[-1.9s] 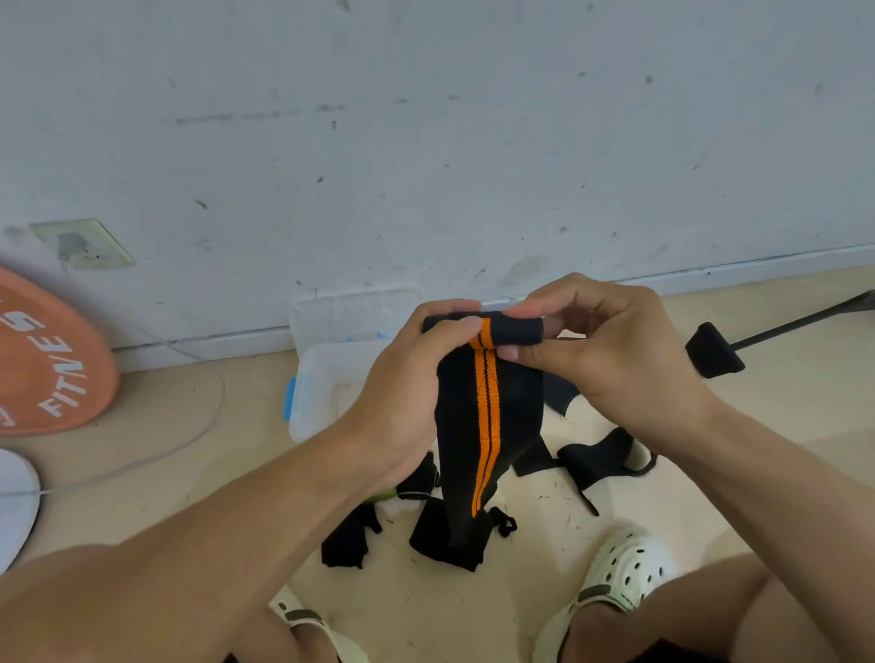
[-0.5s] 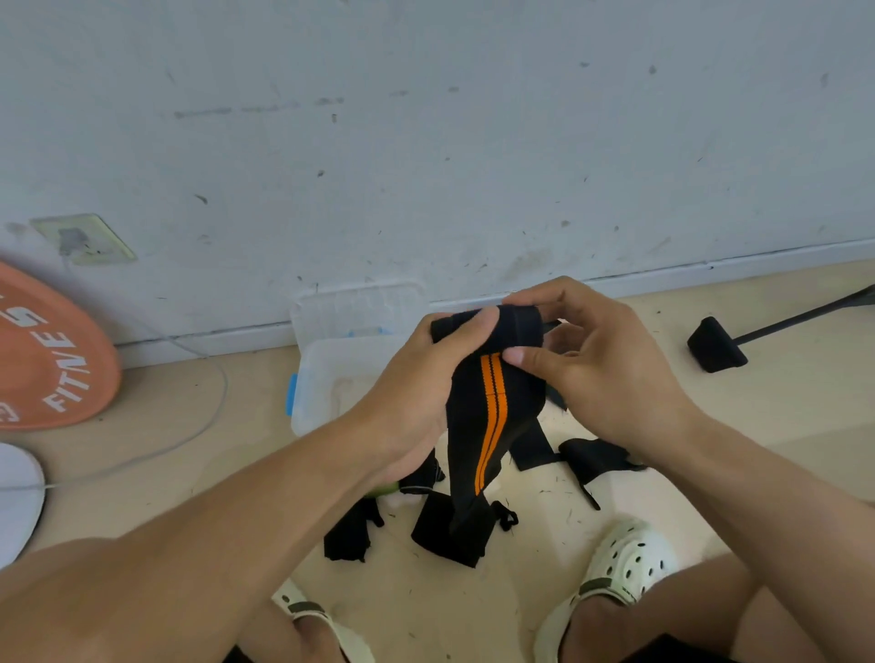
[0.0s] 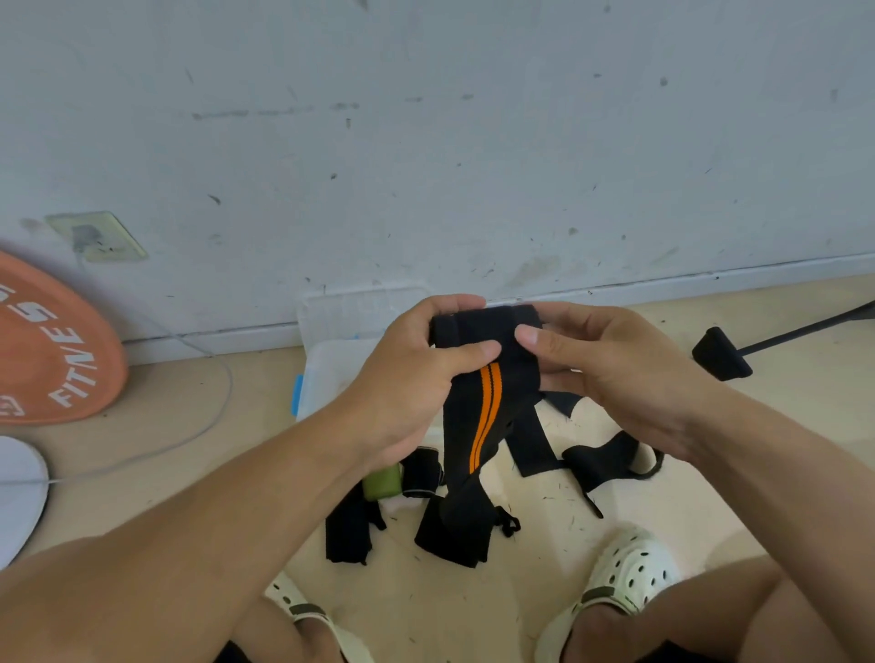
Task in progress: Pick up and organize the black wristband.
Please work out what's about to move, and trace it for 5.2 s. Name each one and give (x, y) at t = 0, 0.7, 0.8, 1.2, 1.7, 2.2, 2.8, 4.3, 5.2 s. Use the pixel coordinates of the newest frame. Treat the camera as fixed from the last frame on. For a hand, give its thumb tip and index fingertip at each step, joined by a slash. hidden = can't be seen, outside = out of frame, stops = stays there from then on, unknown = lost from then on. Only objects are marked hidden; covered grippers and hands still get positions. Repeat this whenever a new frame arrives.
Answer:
black wrist wrap with orange stripes: (487, 353) (495, 356) (494, 354) (482, 348) (482, 349) (486, 343) (484, 344) (476, 349) (472, 330)
left hand: (491, 346)/(484, 305) (509, 331)/(495, 310) (497, 311)/(501, 321) (496, 346)/(485, 305) (486, 315)/(486, 321) (499, 330)/(483, 308) (502, 320)/(491, 328) (504, 398)/(477, 314) (507, 346)/(472, 308)
right hand: (524, 338)/(502, 318) (522, 345)/(514, 315) (523, 347)/(518, 315) (515, 335)/(489, 322) (518, 357)/(507, 308) (516, 350)/(506, 304) (516, 361)/(514, 325) (505, 345)/(489, 288) (510, 338)/(499, 274)

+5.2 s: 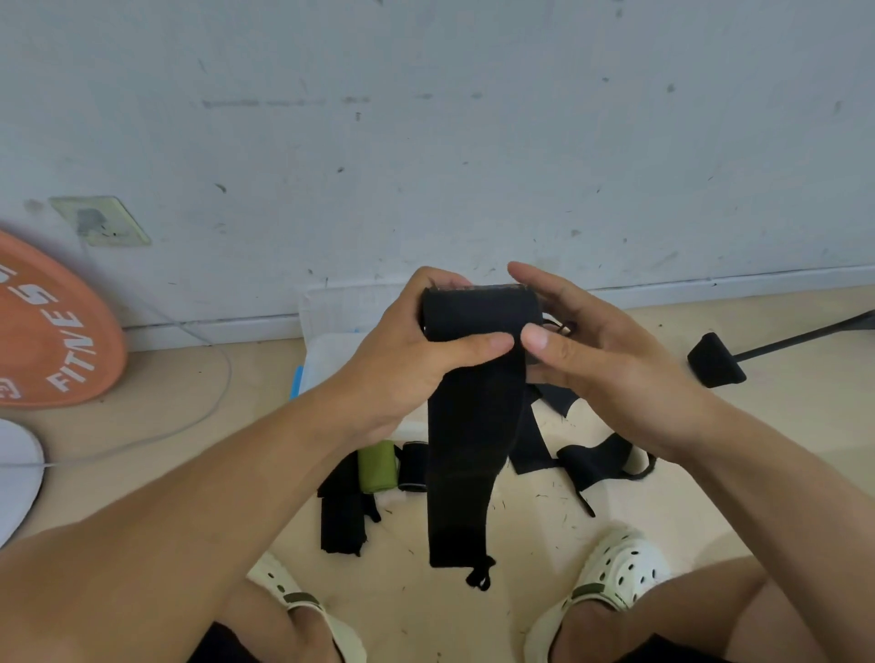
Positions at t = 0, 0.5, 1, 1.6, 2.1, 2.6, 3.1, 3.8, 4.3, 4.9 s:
black wrist wrap with orange stripes: (479, 325) (476, 329) (480, 339) (476, 338) (482, 346) (472, 338) (473, 343) (471, 323) (476, 334) (479, 330)
left hand: (513, 342)/(479, 305) (511, 336)/(485, 303) (531, 349)/(484, 319) (485, 310)/(468, 302) (485, 300)/(493, 319) (490, 334)/(480, 302) (493, 306)/(476, 302) (508, 356)/(467, 292) (525, 372)/(475, 308) (493, 341)/(474, 297)
right hand: (517, 334)/(506, 272) (513, 354)/(508, 277) (495, 377)/(501, 310) (471, 356)/(504, 275) (472, 377)/(505, 305) (509, 334)/(474, 322) (501, 374)/(490, 298) (509, 357)/(497, 289) (504, 339)/(489, 309) (514, 320)/(483, 317)

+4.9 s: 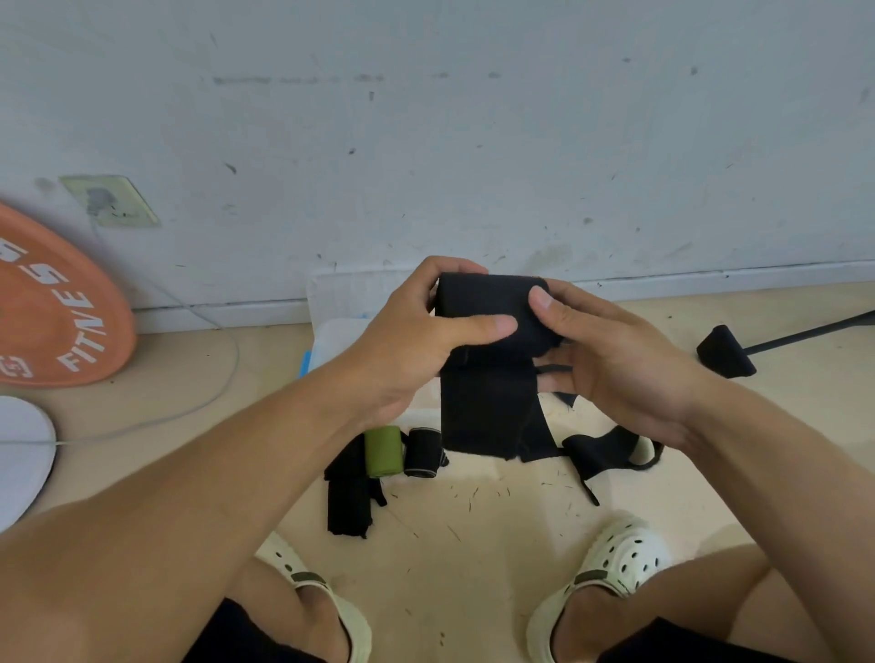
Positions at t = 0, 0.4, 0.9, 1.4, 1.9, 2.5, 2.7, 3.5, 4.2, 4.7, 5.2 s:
black wrist wrap with orange stripes: (495, 314) (506, 310) (501, 318) (498, 304) (517, 345) (505, 364) (499, 373) (489, 474) (432, 476) (405, 522) (403, 529)
left hand: (509, 325)/(490, 281) (516, 295)/(498, 290) (503, 350)/(494, 283) (498, 301)/(499, 310) (488, 307)/(495, 350) (456, 360)/(464, 382) (455, 367)/(458, 388) (495, 472)/(466, 446) (461, 491)/(439, 443) (420, 484)/(387, 463) (364, 397)/(339, 375)
right hand: (532, 305)/(498, 301) (527, 325)/(535, 263) (536, 317)/(525, 278) (494, 357)/(514, 284) (493, 416)/(519, 258) (489, 415)/(495, 328) (491, 421)/(500, 339) (468, 453)/(468, 387) (416, 447)/(428, 418) (416, 488)/(416, 495) (420, 516)/(416, 539)

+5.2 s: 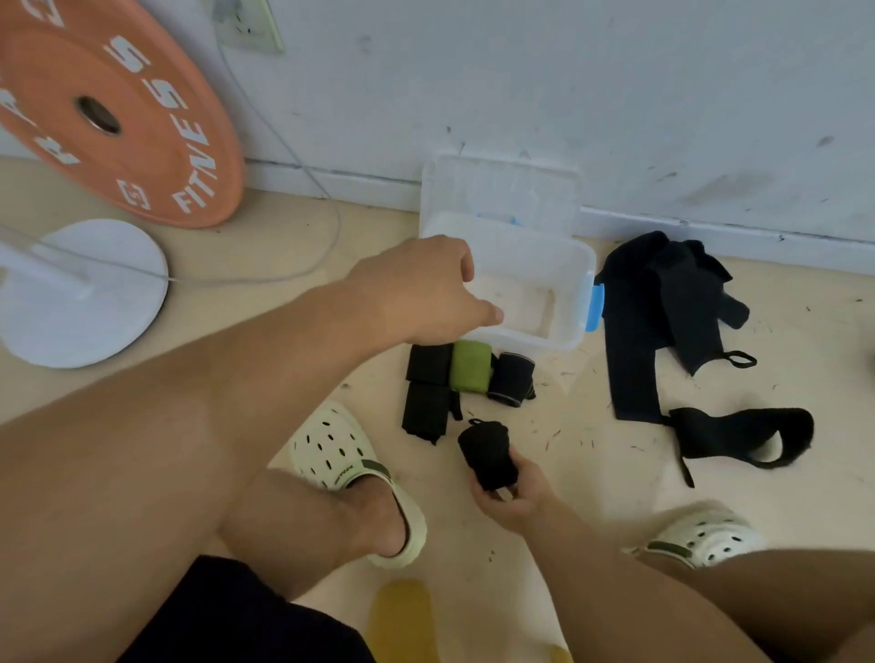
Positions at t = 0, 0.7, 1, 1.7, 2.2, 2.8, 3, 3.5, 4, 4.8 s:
black wrist wrap with orange stripes: (488, 454) (461, 416) (461, 416) (468, 421) stops
black XTEP wrist wrap: (630, 328) (630, 328) (630, 328) (630, 328) (650, 330) (631, 344) (709, 329) outside (744, 451) (712, 307)
left hand: (506, 308)/(473, 275) (516, 335)/(485, 302) (515, 333)/(484, 299) (668, 317)/(650, 274) (662, 364)/(659, 321) (651, 382)/(642, 341) (664, 370)/(655, 325) (738, 250)/(690, 320) (668, 340)/(722, 362) (581, 214)/(646, 220)
right hand: (500, 443)/(488, 463) (474, 422)/(458, 436) (473, 427)/(457, 431) (589, 380)/(595, 380) (610, 430)/(649, 399) (609, 427)/(609, 424) (711, 335)/(711, 329) outside (776, 453)/(729, 374) (778, 361)/(790, 366)

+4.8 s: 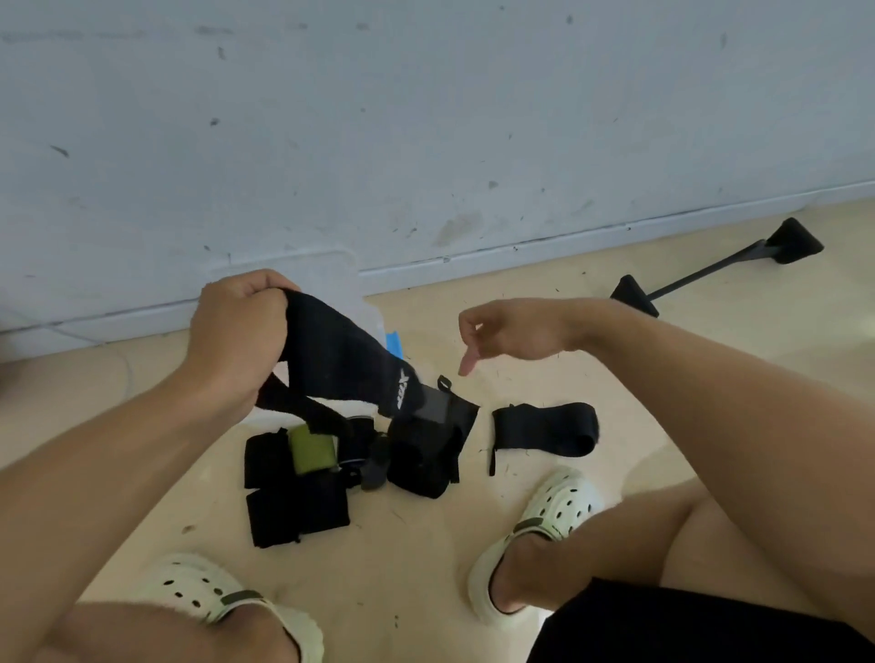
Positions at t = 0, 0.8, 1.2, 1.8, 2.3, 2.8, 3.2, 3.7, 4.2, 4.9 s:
black XTEP wrist wrap: (342, 358) (401, 345) (444, 372) (401, 400) (354, 374) (333, 347) (330, 320) (342, 306) (310, 316) (316, 338)
black XTEP wrist wrap: (424, 458) (424, 458) (424, 458) (424, 458) (424, 458) (401, 463) (463, 266) (332, 240) (305, 280) (328, 307)
black wrist strap with thumb loop: (461, 417) (461, 417) (461, 417) (461, 417) (461, 417) (461, 417) (465, 365) (363, 376) (390, 413) (443, 378)
left hand: (270, 310)/(311, 301) (303, 282)/(343, 277) (408, 399)/(397, 317) (436, 367)/(407, 379) (377, 327)/(367, 343) (351, 307)/(338, 327) (334, 253)/(334, 285) (332, 247)/(354, 269) (379, 265)/(358, 257) (382, 275)/(367, 260)
right hand: (481, 354)/(484, 356) (484, 398)/(465, 390) (487, 353)/(486, 354) (465, 344)/(469, 324) (447, 425)/(453, 410) (430, 467)/(444, 460) (507, 248)/(507, 243) (457, 229)/(450, 227) (420, 389)/(407, 341) (494, 296)/(482, 271)

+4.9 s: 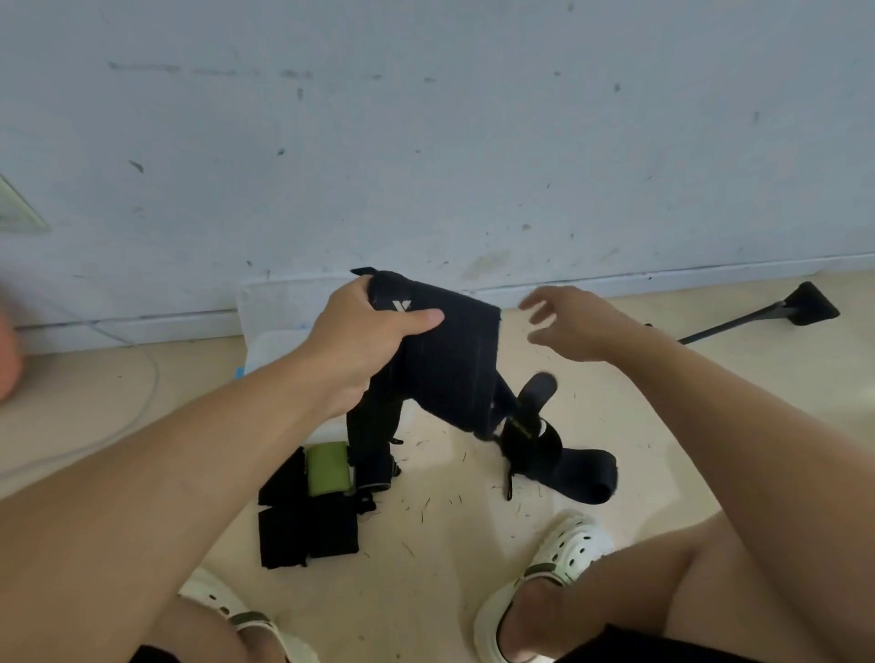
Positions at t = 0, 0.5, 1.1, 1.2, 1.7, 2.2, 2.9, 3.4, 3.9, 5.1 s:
black XTEP wrist wrap: (381, 369) (409, 357) (441, 338) (456, 332) (443, 334) (426, 318) (414, 348) (456, 331) (501, 358) (557, 382)
black XTEP wrist wrap: (454, 358) (486, 343) (512, 351) (529, 373) (517, 389) (484, 390) (551, 351) (554, 323) (508, 289) (489, 289)
black wrist strap with thumb loop: (528, 427) (513, 425) (520, 426) (522, 425) (536, 419) (553, 411) stops
left hand: (438, 312)/(423, 295) (418, 298)/(429, 306) (445, 302)/(445, 301) (505, 331)/(472, 314) (434, 346)/(446, 318) (438, 340)/(438, 302) (397, 296)/(402, 292) (447, 292)/(456, 294) (493, 334)/(504, 332) (476, 286)/(426, 255)
right hand: (531, 337)/(520, 312) (519, 291)/(486, 294) (525, 283)/(534, 299) (511, 295)/(523, 304) (489, 317)/(517, 306) (497, 322)/(515, 321) (526, 324)/(551, 310) (544, 313)/(548, 259) (543, 329)/(505, 303) (504, 282)/(494, 286)

